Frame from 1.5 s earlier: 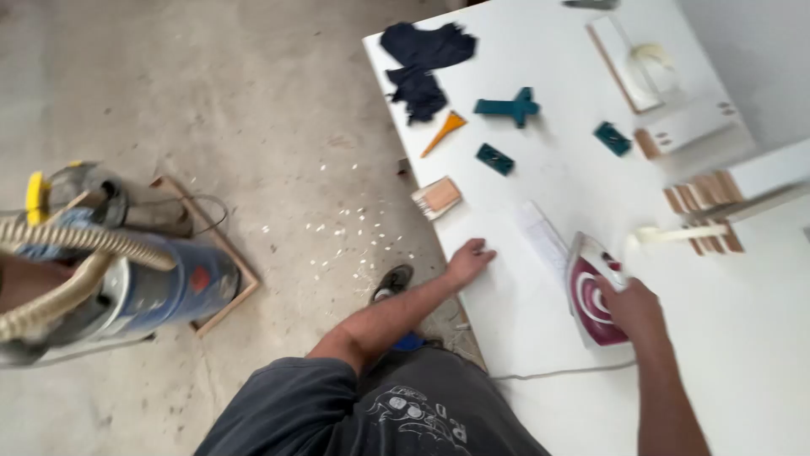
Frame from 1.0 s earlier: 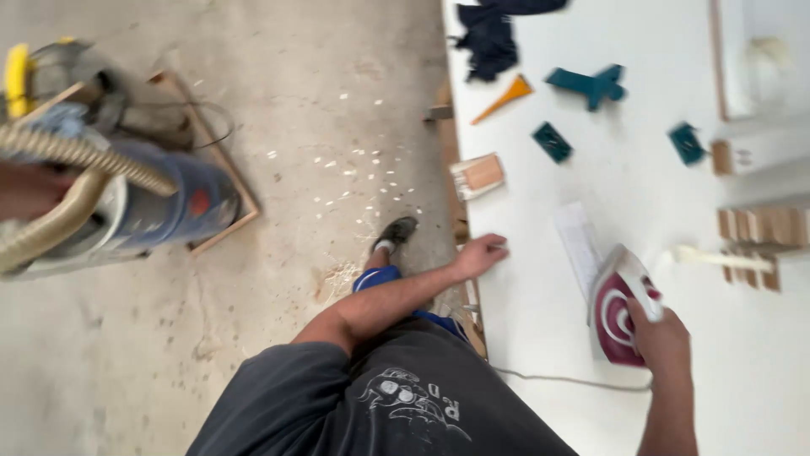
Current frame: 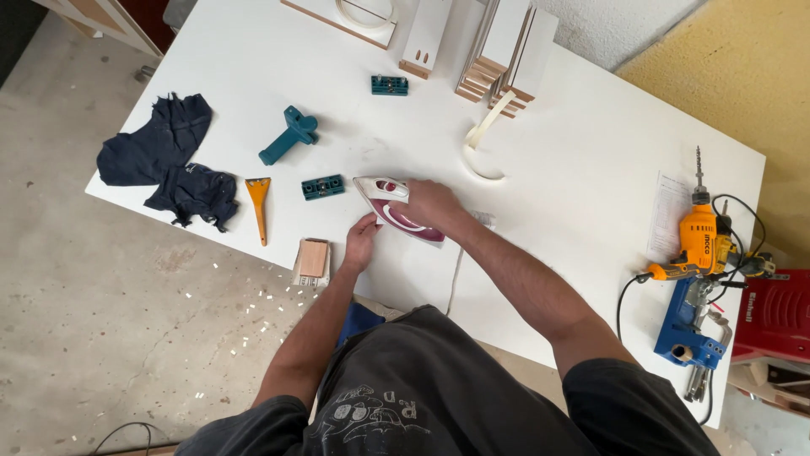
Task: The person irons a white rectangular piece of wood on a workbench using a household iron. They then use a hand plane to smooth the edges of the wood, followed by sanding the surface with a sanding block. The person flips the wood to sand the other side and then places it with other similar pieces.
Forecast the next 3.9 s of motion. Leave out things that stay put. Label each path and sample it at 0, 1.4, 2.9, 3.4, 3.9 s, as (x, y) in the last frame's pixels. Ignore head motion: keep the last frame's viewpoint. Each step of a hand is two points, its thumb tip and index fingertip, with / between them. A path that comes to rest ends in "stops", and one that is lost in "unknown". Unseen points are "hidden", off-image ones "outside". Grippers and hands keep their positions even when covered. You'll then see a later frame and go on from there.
white and magenta clothes iron: (401, 209) (487, 223) (460, 216) (494, 224) (398, 207)
folded printed paper: (437, 219) (438, 219) (432, 220) (468, 224) (509, 183)
left hand: (375, 226)/(383, 213) (379, 201)/(380, 211) (387, 203)/(379, 211) (378, 201)/(380, 215) (348, 211)/(373, 217)
right hand: (390, 204)/(410, 194) (481, 218)/(494, 210) (455, 215)/(471, 203) (487, 222)/(501, 210) (389, 206)/(408, 196)

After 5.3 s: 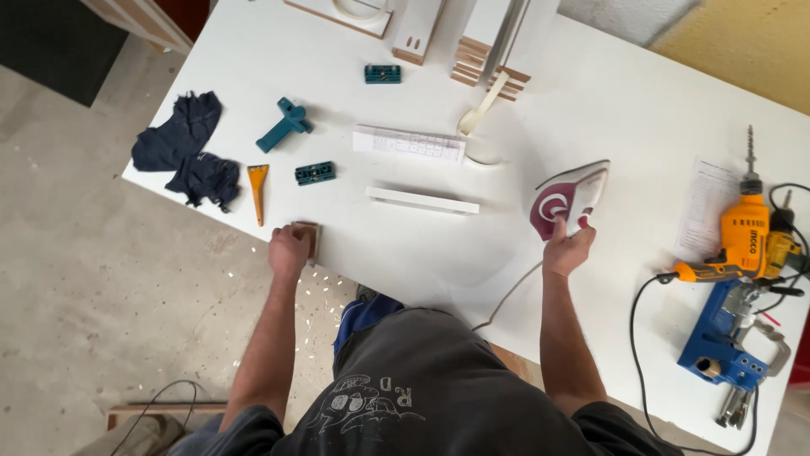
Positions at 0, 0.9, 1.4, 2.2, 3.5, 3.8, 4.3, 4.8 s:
white and magenta clothes iron: (567, 203) (551, 229) stops
white board with pocket holes: (423, 200) (423, 200) (415, 204) (404, 214) (399, 213) (411, 214) (403, 215) (365, 206)
small wooden block: (306, 239) (431, 252) (477, 229) (457, 220) (403, 214) (471, 229) (416, 219) (351, 197)
left hand: (305, 236)/(295, 233) (418, 262)/(417, 235) (382, 212)/(378, 198) (371, 213)/(368, 205) stops
right hand: (557, 215)/(576, 225) (414, 264)/(429, 238) (467, 245)/(484, 226) (451, 237)/(466, 222) (404, 228)/(408, 205) (468, 243)/(480, 226) (414, 233)/(420, 211) (352, 211)/(362, 199)

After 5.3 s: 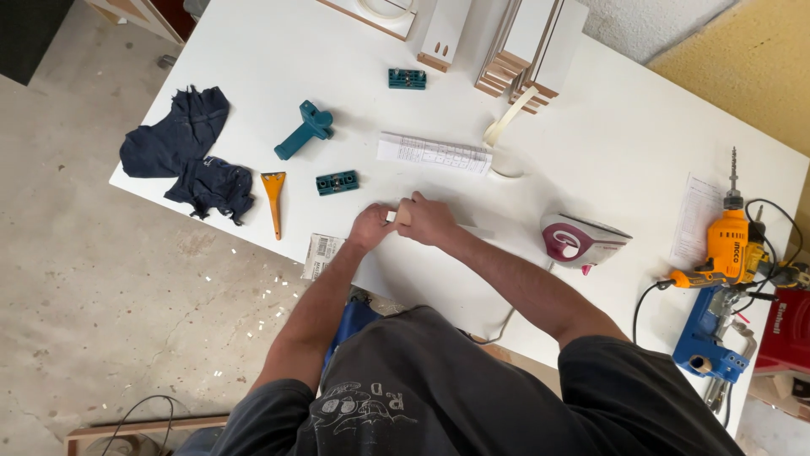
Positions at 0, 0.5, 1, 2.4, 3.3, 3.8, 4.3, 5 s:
white board with pocket holes: (392, 217) (440, 223) (403, 199) (420, 289) outside outside outside outside
small wooden block: (404, 214) (508, 238) (399, 251) hidden (390, 235) stops
teal end cutter with handle: (305, 129) (305, 129) (305, 129) (365, 257) (316, 425) outside outside outside
left hand: (403, 221)/(396, 217) (403, 224)/(394, 213) (384, 239)/(377, 231) (343, 246)/(354, 219) (373, 411)/(340, 408) outside (190, 455)/(251, 430) outside
right hand: (396, 227)/(410, 215) (503, 249)/(520, 239) (395, 267)/(400, 237) (427, 279)/(423, 255) (389, 436)/(363, 347) outside/(250, 432) outside outside

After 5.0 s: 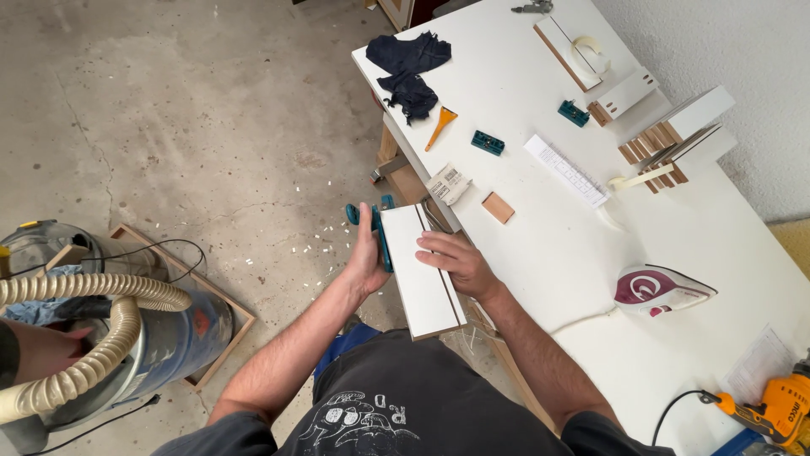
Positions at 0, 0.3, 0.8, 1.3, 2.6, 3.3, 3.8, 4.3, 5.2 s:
white board with pocket holes: (423, 270) (406, 263) (370, 290) (391, 265) (543, 255) (487, 275) (496, 272) (503, 258) (502, 254)
teal end cutter with handle: (376, 228) (372, 197) (413, 238) (370, 190) (494, 92) (525, 76) stops
teal rectangular edge trimmer: (487, 143) (487, 143) (487, 143) (487, 143) (487, 143) (487, 143) (493, 132) (499, 197) (449, 223)
left hand: (362, 188)/(406, 225) (412, 207)/(397, 214) (405, 278)/(399, 259) (402, 227)/(392, 217) (485, 104)/(480, 93) (505, 108)/(513, 99) (490, 131)/(505, 122) (514, 187)/(522, 195) (503, 265)/(523, 274)
right hand: (421, 273)/(415, 256) (415, 261)/(404, 255) (422, 276)/(400, 212) (392, 286)/(393, 270) (548, 244)/(542, 246) (493, 277)/(491, 284) (499, 274)/(494, 284) (506, 251)/(499, 277) (461, 220)/(466, 237)

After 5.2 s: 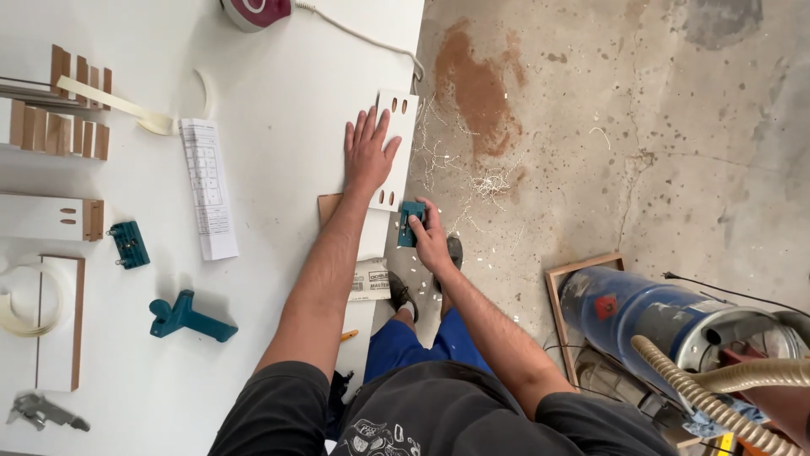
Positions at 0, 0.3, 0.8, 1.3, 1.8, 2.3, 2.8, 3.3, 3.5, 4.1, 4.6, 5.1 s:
white board with pocket holes: (390, 149) (391, 156) (391, 160) (390, 157) (388, 157) (379, 135) (385, 156) (390, 158) (392, 164) (389, 170) stops
teal rectangular edge trimmer: (410, 224) (406, 222) (413, 181) (488, 94) (473, 248) (485, 250) (486, 258) (467, 258) (432, 242) (405, 235) (412, 211) (476, 65)
left hand: (401, 138)/(387, 111) (401, 145)/(387, 118) (395, 144)/(388, 120) (395, 139)/(387, 114) (426, 168)/(384, 118) (384, 132)/(384, 119) (408, 178)/(403, 174) (394, 159)/(413, 141) (402, 166)/(399, 144) (400, 174)/(396, 150) (399, 172)/(383, 145) (399, 170)/(383, 144)
right hand: (412, 219)/(417, 199) (405, 216)/(413, 196) (408, 172)/(419, 154) (490, 76)/(500, 82) (474, 237)/(476, 228) (487, 240)/(489, 230) (491, 247)/(491, 237) (467, 250)/(469, 236) (435, 235)/(440, 218) (403, 229)/(411, 211) (408, 201)/(419, 185) (480, 50)/(497, 48)

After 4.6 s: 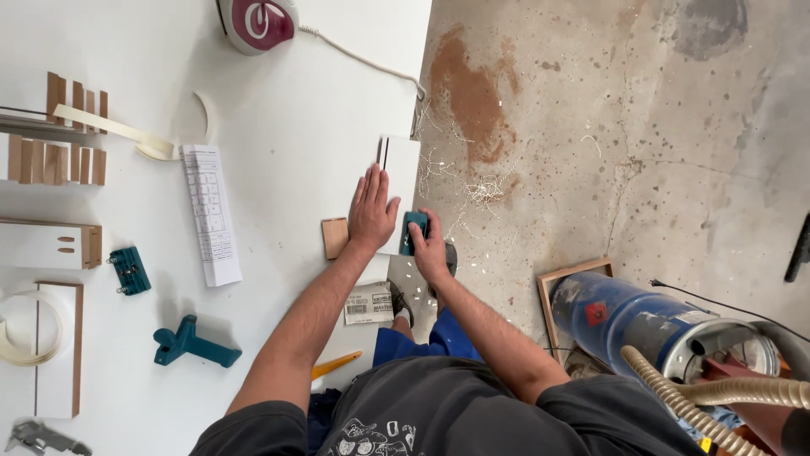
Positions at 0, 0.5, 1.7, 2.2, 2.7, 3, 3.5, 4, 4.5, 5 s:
white board with pocket holes: (395, 194) (397, 196) (385, 156) (379, 168) stops
small wooden block: (334, 237) (334, 237) (334, 237) (331, 242) (357, 301) (352, 301) (358, 299) (375, 298) (398, 296) (443, 271)
teal rectangular edge trimmer: (414, 233) (477, 91) (474, 261) (272, 300) (263, 311) (267, 319) stops
sandpaper piece with printed back: (368, 303) (368, 303) (368, 303) (368, 303) (368, 303) (346, 289) (369, 309) (353, 315) (399, 299) (444, 270)
left hand: (401, 197)/(386, 171) (402, 196)/(386, 170) (414, 179)/(371, 149) (280, 314)/(264, 298) (278, 326)/(260, 311) (346, 318)/(334, 309) (351, 317)/(340, 311) (359, 328)/(346, 314) (384, 296)/(382, 287) (387, 146)/(365, 121)
right hand: (410, 225)/(420, 209) (481, 77)/(498, 75) (483, 262)/(488, 237) (327, 264)/(330, 234) (370, 316)/(359, 305) (362, 320)/(354, 307) (359, 301)/(359, 272) (360, 362)/(341, 322) (390, 320)/(385, 286) (450, 265)/(446, 246)

